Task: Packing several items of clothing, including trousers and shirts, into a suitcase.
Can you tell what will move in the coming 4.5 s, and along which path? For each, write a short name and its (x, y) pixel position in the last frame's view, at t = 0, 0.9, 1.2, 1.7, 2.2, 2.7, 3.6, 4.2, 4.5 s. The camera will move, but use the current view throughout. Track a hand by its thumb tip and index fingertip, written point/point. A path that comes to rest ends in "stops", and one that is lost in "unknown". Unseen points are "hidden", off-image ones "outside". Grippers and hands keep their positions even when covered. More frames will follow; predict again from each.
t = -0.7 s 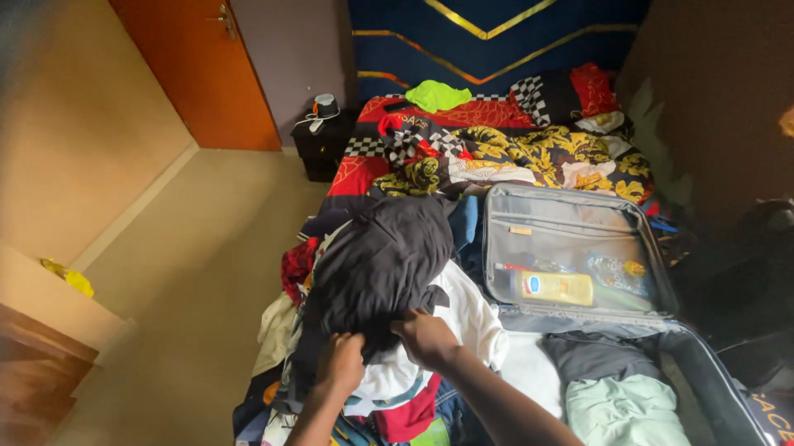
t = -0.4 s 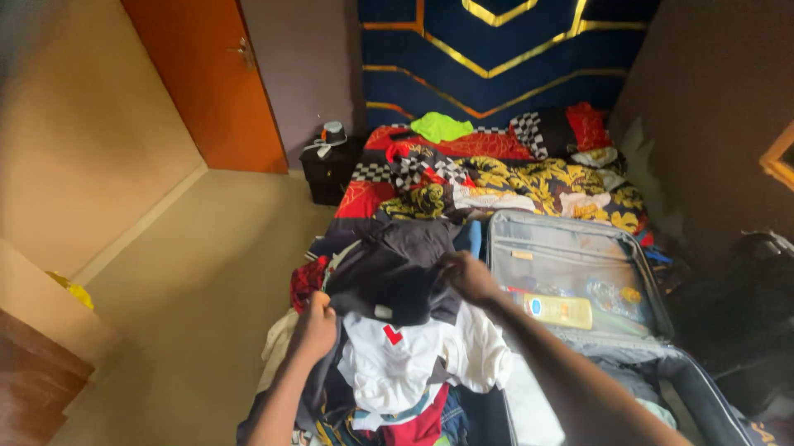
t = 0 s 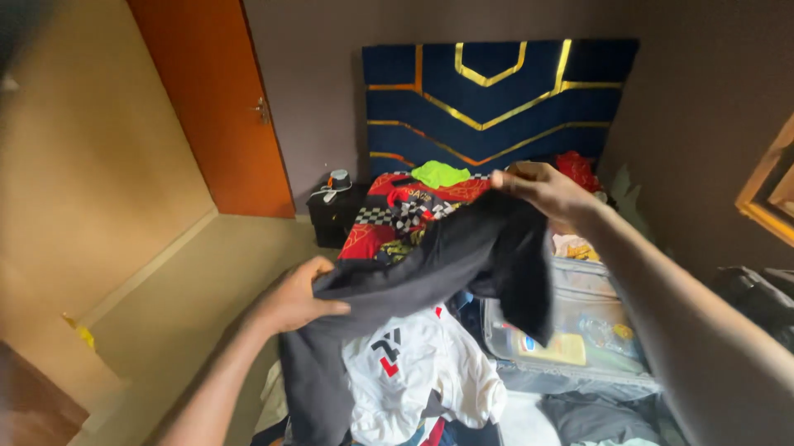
black T-shirt: (403, 282) (433, 271) (438, 284) (461, 321) (442, 299) (440, 267) (415, 266) (535, 287) (627, 311)
left hand: (338, 293)/(328, 267) (249, 208)/(241, 202) (227, 86)/(221, 78) (382, 239)/(377, 233) (339, 207)/(338, 181) (308, 176)/(300, 152) (266, 158)/(272, 133) (256, 191)/(244, 189) (388, 211)/(381, 207)
right hand: (504, 164)/(502, 181) (613, 199)/(609, 180) (716, 148)/(713, 127) (551, 219)/(542, 223) (605, 189)/(593, 196) (632, 177)/(620, 150) (574, 157)/(567, 149) (666, 133)/(656, 129) (647, 127)/(636, 124)

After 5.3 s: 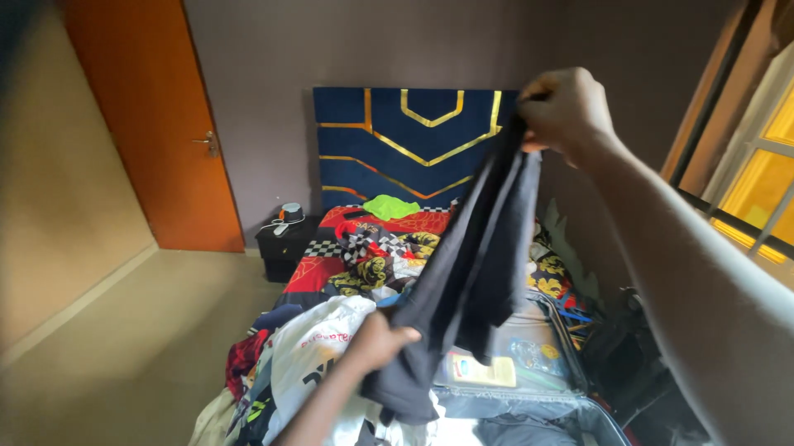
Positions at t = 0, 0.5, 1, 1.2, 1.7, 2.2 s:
black T-shirt: (465, 273) (401, 291) (393, 231) (383, 204) (405, 287) (368, 263)
left hand: (416, 334)/(404, 321) (299, 290)/(308, 265) (215, 190)/(220, 169) (188, 107)/(196, 98) (387, 171)/(409, 166) (318, 179)/(309, 147)
right hand: (524, 106)/(520, 102) (536, 151)/(534, 147) (605, 110)/(595, 108) (613, 72)/(614, 57) (439, 123)/(451, 99) (466, 221)/(470, 206)

